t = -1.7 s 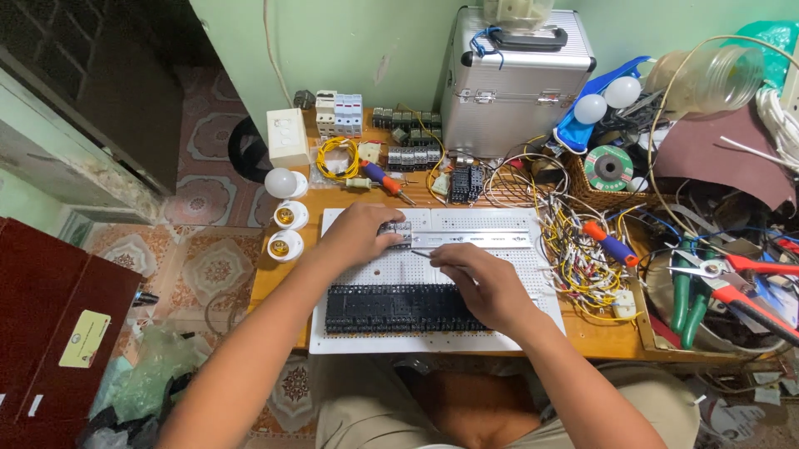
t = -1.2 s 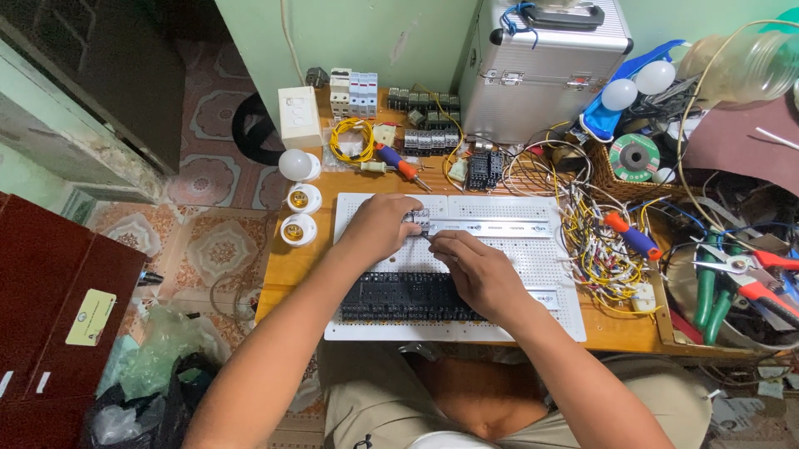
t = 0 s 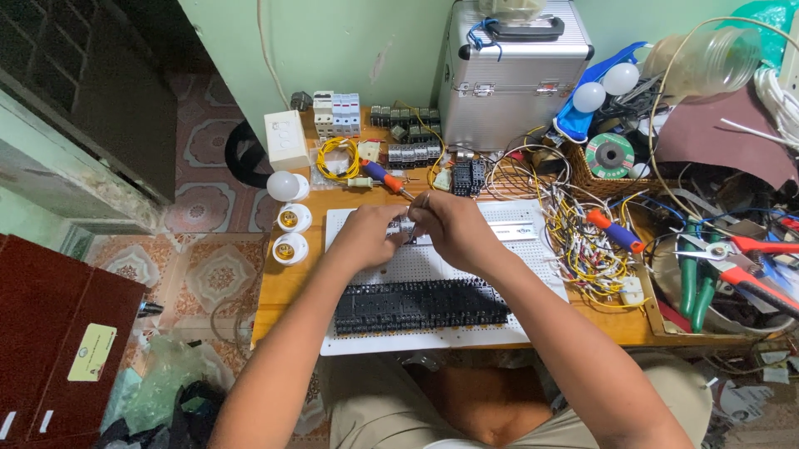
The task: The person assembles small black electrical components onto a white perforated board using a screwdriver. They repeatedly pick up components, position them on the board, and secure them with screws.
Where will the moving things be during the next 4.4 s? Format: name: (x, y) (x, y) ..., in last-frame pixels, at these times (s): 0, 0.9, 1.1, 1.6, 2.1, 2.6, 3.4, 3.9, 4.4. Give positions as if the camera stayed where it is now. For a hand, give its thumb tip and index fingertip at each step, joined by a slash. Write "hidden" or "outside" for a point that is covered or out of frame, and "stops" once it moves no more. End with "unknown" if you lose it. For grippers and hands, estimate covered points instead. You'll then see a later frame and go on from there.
thin metal screwdriver: (413, 215) (532, 268) (532, 268) (532, 266) (406, 249) (389, 251) (395, 213) (512, 260) (527, 269)
black and grey contactor: (403, 231) (431, 140) stops
black and grey contactor: hidden (387, 235) (387, 235) (388, 234) (390, 232) (390, 230) (386, 234) (386, 229) (404, 156)
left hand: (395, 240)/(409, 213) (429, 150)/(430, 129) (434, 152)/(436, 127) (416, 209)/(417, 184) (392, 229)/(395, 216) (391, 229)/(394, 216) (390, 224)/(397, 226) (396, 238)/(392, 216) (414, 167)/(413, 143)
right hand: (415, 210)/(414, 218) (551, 265)/(537, 266) (551, 265)/(537, 266) (555, 266)/(539, 263) (417, 252)/(407, 250) (398, 268)/(392, 267) (388, 214)/(395, 224) (548, 258)/(527, 256) (549, 269)/(535, 267)

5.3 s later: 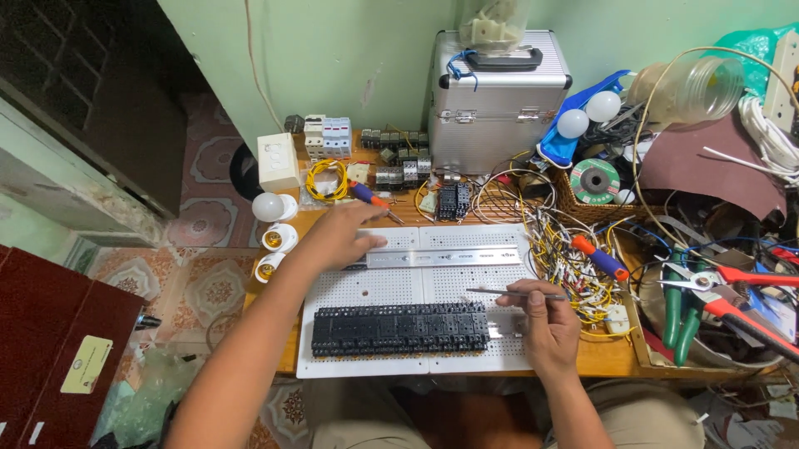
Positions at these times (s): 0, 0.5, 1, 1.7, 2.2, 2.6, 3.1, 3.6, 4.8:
thin metal screwdriver: (512, 293) (396, 282) (358, 277) (366, 237) (482, 286) (503, 295) (502, 292) (432, 294) (340, 236)
black and grey contactor: (357, 261) (354, 255) (354, 255) (356, 251) (352, 242) (387, 167) stops
left hand: (383, 242)/(387, 210) (350, 262)/(356, 239) (350, 260)/(357, 239) (347, 263)/(358, 238) (353, 256)/(357, 233) (382, 180)/(389, 159) (388, 184)/(389, 148) (340, 256)/(343, 238) (330, 258)/(336, 236)
right hand: (534, 293)/(518, 290) (402, 283)/(388, 280) (358, 279)/(354, 280) (358, 234)/(357, 243) (505, 292)/(484, 288) (523, 301)/(509, 296) (520, 299)/(505, 292) (443, 297)/(429, 291) (333, 239)/(333, 241)

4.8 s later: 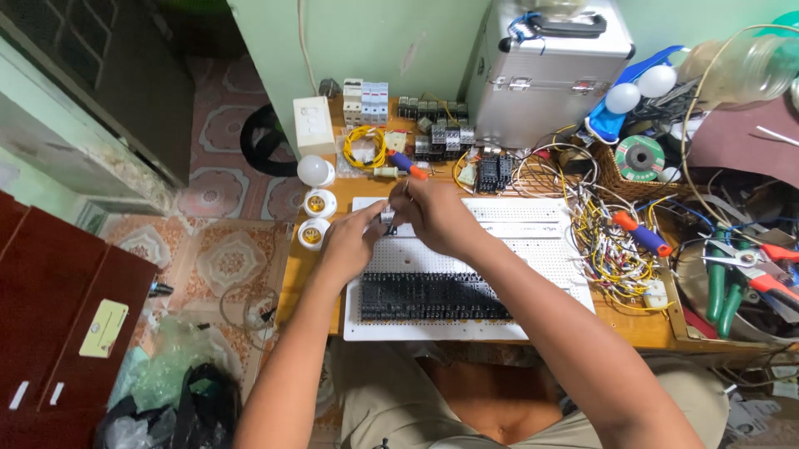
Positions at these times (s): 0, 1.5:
thin metal screwdriver: (402, 200) (583, 270)
black and grey contactor: (387, 220) (422, 132)
left hand: (382, 223)/(387, 202) (425, 149)/(426, 115)
right hand: (395, 202)/(394, 205) (606, 271)/(590, 268)

